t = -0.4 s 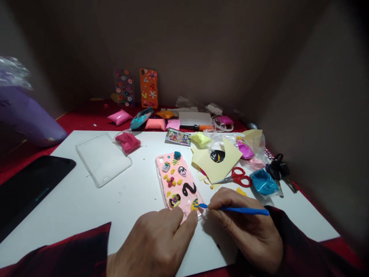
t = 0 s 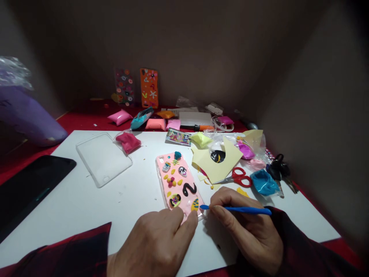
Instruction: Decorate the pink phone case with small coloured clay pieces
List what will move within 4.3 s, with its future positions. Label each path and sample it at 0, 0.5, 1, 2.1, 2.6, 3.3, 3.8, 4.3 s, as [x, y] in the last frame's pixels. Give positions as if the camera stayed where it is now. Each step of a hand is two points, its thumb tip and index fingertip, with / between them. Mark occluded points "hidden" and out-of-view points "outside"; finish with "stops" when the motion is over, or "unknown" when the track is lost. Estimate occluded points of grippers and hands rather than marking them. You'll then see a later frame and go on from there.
blue plastic sculpting tool: [236, 209] [233, 211] [234, 211] [236, 207] [232, 208] [233, 206] [231, 203] [229, 204]
left hand: [182, 226]/[195, 218] [185, 227]/[195, 223] stops
right hand: [216, 205]/[214, 218] [214, 208]/[211, 218] [215, 208]/[212, 219] [215, 206]/[214, 211] stops

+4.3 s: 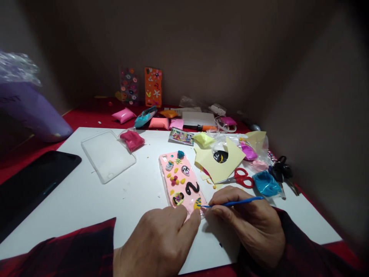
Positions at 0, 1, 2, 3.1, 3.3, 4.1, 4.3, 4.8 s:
right hand: [216, 205]/[215, 209] [214, 207]/[213, 210] [212, 202]/[215, 206] [211, 197]/[213, 203] stops

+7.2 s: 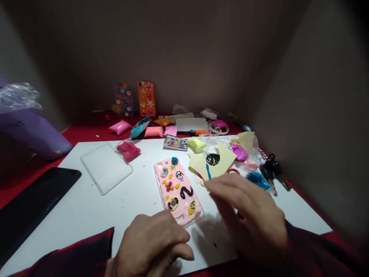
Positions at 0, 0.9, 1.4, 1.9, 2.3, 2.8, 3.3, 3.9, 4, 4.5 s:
left hand: [191, 250]/[187, 256] [193, 220]/[188, 236] [195, 217]/[190, 238] [193, 216]/[190, 239] [196, 221]/[191, 239] [197, 221]/[191, 235] [199, 228]/[191, 239] [201, 224]/[189, 226] [202, 224]/[192, 228] [198, 223]/[188, 230]
right hand: [214, 195]/[202, 191] [196, 230]/[192, 234] [200, 229]/[192, 234] [200, 225]/[192, 230] [201, 228]/[192, 233] [205, 229]/[194, 234] [205, 231]/[199, 242] [203, 221]/[200, 233] [202, 221]/[199, 233] [202, 224]/[200, 235]

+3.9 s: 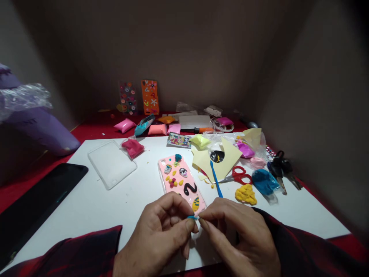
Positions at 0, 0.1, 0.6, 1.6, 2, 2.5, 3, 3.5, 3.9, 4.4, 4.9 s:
small blue clay piece: [192, 218] [196, 218] [196, 219] [195, 221] [197, 221] hidden hidden [197, 231] [187, 231] [191, 225] [195, 220]
left hand: [204, 219]/[192, 222] [205, 219]/[195, 224] [201, 218]/[191, 226] [197, 212]/[193, 226] [199, 212]/[195, 225] [199, 223]/[195, 237] [199, 220]/[194, 231] [203, 231]/[196, 231] [202, 234]/[194, 241] [202, 226]/[195, 232] [197, 210]/[193, 226]
right hand: [206, 216]/[204, 228] [206, 217]/[203, 229] [206, 220]/[203, 230] [207, 215]/[204, 231] [210, 216]/[205, 233] [202, 222]/[203, 236] [205, 224]/[202, 234] [204, 219]/[206, 237] [202, 223]/[205, 238] [200, 223]/[202, 237] [200, 217]/[201, 229]

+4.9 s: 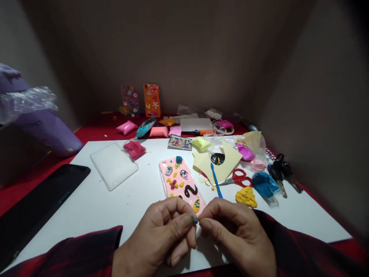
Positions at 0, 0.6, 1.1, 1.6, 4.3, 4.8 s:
left hand: [198, 211]/[194, 227] [199, 218]/[191, 227] [193, 209]/[194, 228] [192, 208]/[192, 235] [200, 219]/[199, 269] [204, 230]/[197, 272]
right hand: [200, 219]/[202, 231] [201, 226]/[200, 234] [202, 224]/[201, 233] [202, 229]/[202, 246] [201, 248]/[197, 256] unknown

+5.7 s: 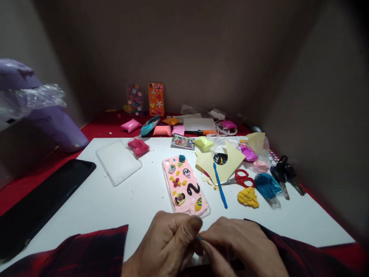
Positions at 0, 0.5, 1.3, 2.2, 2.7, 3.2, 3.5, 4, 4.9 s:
blue plastic sculpting tool: [220, 185] [220, 185] [220, 185] [220, 185] [220, 185] [219, 181] [217, 185] [223, 178] [234, 186]
small blue clay piece: [199, 238] [202, 230] [174, 232] hidden hidden hidden hidden hidden hidden
left hand: [204, 213]/[198, 255] [203, 220]/[196, 241] [204, 222]/[197, 234] [189, 216]/[195, 224] [192, 210]/[190, 225] [192, 208]/[191, 225] [193, 210]/[194, 224] [195, 209]/[195, 222] [183, 194]/[192, 193]
right hand: [208, 240]/[204, 254] [212, 234]/[206, 241] [212, 228]/[203, 236] [205, 224]/[206, 236] [208, 219]/[209, 233] [224, 193]/[219, 198] [232, 194]/[225, 194] [237, 195]/[222, 187] [238, 189]/[234, 189]

